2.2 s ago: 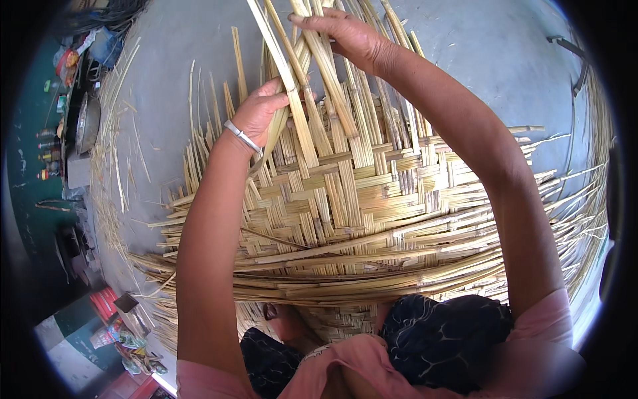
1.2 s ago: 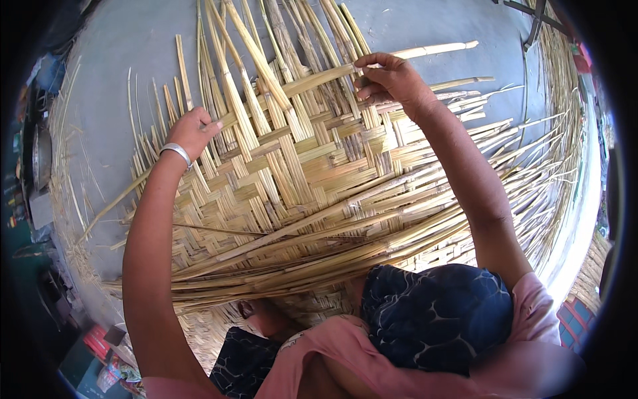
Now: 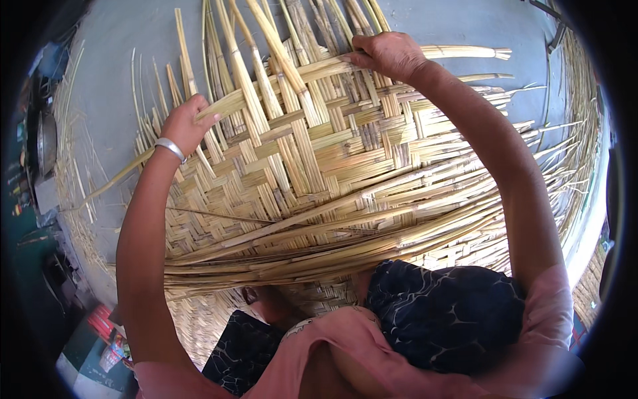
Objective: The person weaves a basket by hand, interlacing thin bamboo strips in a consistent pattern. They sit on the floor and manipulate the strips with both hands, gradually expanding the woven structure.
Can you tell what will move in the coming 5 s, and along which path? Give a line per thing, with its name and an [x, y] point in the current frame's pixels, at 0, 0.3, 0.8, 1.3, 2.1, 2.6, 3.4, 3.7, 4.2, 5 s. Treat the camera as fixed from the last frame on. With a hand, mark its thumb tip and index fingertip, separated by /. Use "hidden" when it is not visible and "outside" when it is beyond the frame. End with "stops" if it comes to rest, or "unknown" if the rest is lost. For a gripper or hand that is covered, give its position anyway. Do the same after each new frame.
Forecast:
long wide flat bamboo strip: [279, 84] [279, 105] [283, 106] [271, 108] [279, 105] [279, 105] [279, 105] [279, 105] [279, 105] [272, 110]
left hand: [217, 117]/[203, 114] [230, 126]/[215, 126] [238, 128]/[220, 122] [237, 125]/[219, 120] [262, 80]/[254, 71] [263, 76]/[261, 73] [261, 76]/[261, 72] [268, 76]/[259, 79] [273, 100]/[267, 95] [270, 131]/[263, 127]
right hand: [350, 58]/[362, 49] [356, 77]/[366, 67] [330, 89]/[337, 69] [326, 90]/[338, 71] [273, 67]/[261, 54] [248, 55]/[253, 54] [252, 59]/[257, 55] [262, 64]/[258, 62] [267, 61]/[262, 56] [271, 83]/[280, 84]

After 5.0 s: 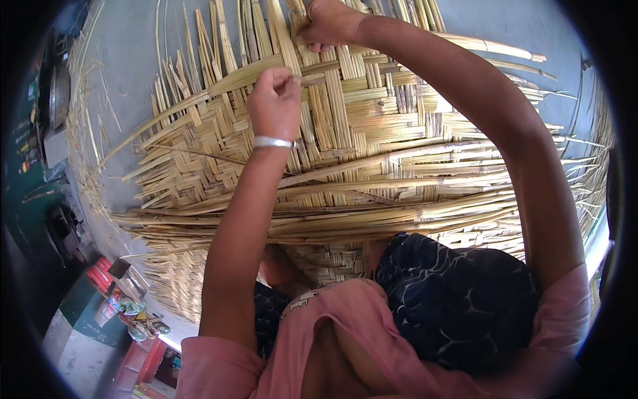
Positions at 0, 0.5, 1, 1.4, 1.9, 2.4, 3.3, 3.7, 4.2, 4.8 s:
long wide flat bamboo strip: [304, 58] [290, 63] [285, 64] [284, 64] [279, 65] [279, 65] [354, 42] [354, 34] [340, 18] [342, 18]
left hand: [298, 80]/[292, 76] [314, 113]/[316, 118] [316, 133]/[318, 135] [310, 112]/[311, 110] [312, 102]/[305, 108] [319, 105]/[307, 101] [372, 47]/[362, 29] [379, 33]/[351, 36] [352, 19]/[338, 24] [356, 16]/[339, 27]
right hand: [304, 33]/[313, 36] [300, 63]/[311, 54] [307, 59]/[302, 51] [308, 58]/[306, 51] [299, 34]/[303, 31] [292, 6]/[287, 2] [434, 47]/[421, 50] [401, 5]/[390, 2] [374, 1]/outside outside/[379, 2]

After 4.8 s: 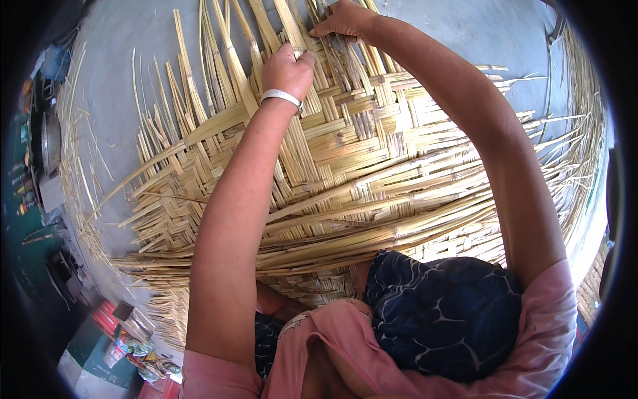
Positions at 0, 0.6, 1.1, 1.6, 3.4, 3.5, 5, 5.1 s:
long wide flat bamboo strip: [298, 55] [300, 53] [316, 62] [317, 64] [328, 86] [329, 84] [322, 79] [316, 78]
left hand: [311, 51]/[297, 64] [313, 54]/[300, 64] [322, 69]/[320, 63] [322, 67]/[318, 60] [322, 103]/[320, 80] [322, 102]/[319, 79] [392, 64]/[373, 57] [391, 61]/[373, 56]
right hand: [315, 33]/[333, 31] [322, 31]/[328, 34] [326, 27]/[316, 23] [388, 34]/[377, 26] [374, 66]/[385, 53] [374, 65]/[387, 53] [430, 68]/[429, 59] [422, 72]/[421, 65]

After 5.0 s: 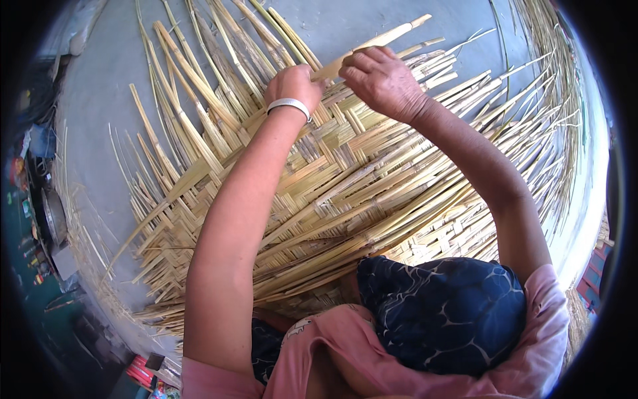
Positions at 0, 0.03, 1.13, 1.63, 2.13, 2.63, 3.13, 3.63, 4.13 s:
long wide flat bamboo strip: [259, 118] [257, 117] [255, 123] [259, 118] [259, 119] [215, 156] [207, 157] [196, 169] [195, 169]
left hand: [323, 80]/[306, 79] [321, 77]/[305, 78] [313, 75]/[307, 77] [310, 88]/[306, 75] [324, 109]/[315, 90] [268, 176]/[269, 154] [164, 201]/[158, 196] [168, 199]/[160, 202] [163, 203]/[156, 208]
right hand: [356, 71]/[352, 63] [350, 78]/[346, 71] [323, 55]/[324, 46] [337, 65]/[350, 60] [340, 67]/[346, 59] [312, 104]/[295, 88] [326, 100]/[300, 87] [328, 100]/[304, 83] [331, 97]/[306, 79]

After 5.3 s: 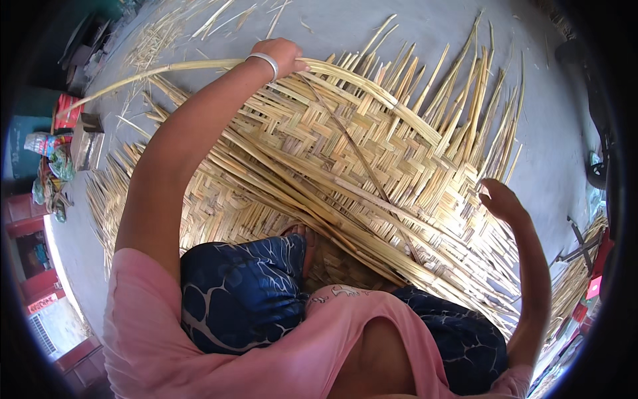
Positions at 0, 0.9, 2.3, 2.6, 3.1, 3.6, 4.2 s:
long wide flat bamboo strip: [359, 82] [309, 85] [339, 60] [340, 65] [342, 63] [335, 68] [339, 108]
left hand: [306, 64]/[289, 63] [304, 97]/[301, 93] [328, 64]/[327, 62] [329, 67]/[323, 63] [333, 63]/[332, 70] [317, 62]/[315, 63] [315, 116]/[316, 112]
right hand: [483, 195]/[484, 180] [320, 100]/[324, 94] [345, 75]/[351, 71] [345, 76]/[350, 72] [342, 76]/[343, 68] [333, 80]/[333, 72] [327, 122]/[331, 110]

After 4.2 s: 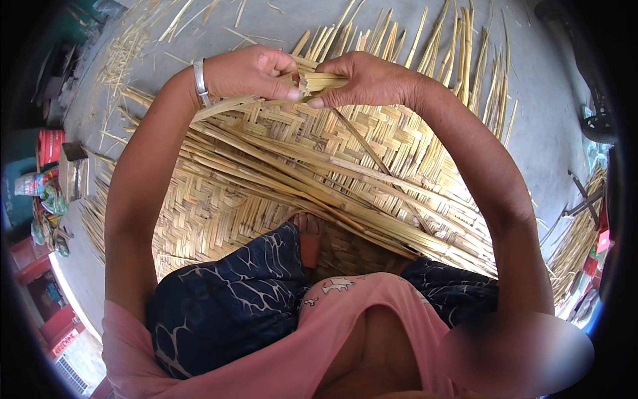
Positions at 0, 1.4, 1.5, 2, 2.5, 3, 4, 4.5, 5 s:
long wide flat bamboo strip: [324, 82] [404, 80] [401, 81] [401, 90] [422, 81] [433, 82] [422, 85] [421, 75] [388, 76]
thin tapered bamboo strip piece: hidden [159, 116] [174, 120] hidden hidden hidden hidden hidden hidden
left hand: [299, 95]/[300, 90] [300, 54]/[296, 55] [327, 96]/[324, 94] [373, 86]/[370, 89] [412, 81]/[401, 74] [413, 86]/[406, 80] [405, 53]/[408, 61] [431, 57]/[418, 47] [380, 62]/[376, 62]
right hand: [313, 98]/[315, 87] [328, 12]/[331, 15] [346, 19]/[345, 22] [409, 99]/[409, 88] [422, 89]/[423, 85] [427, 87]/[427, 86] [422, 95]/[417, 89] stops

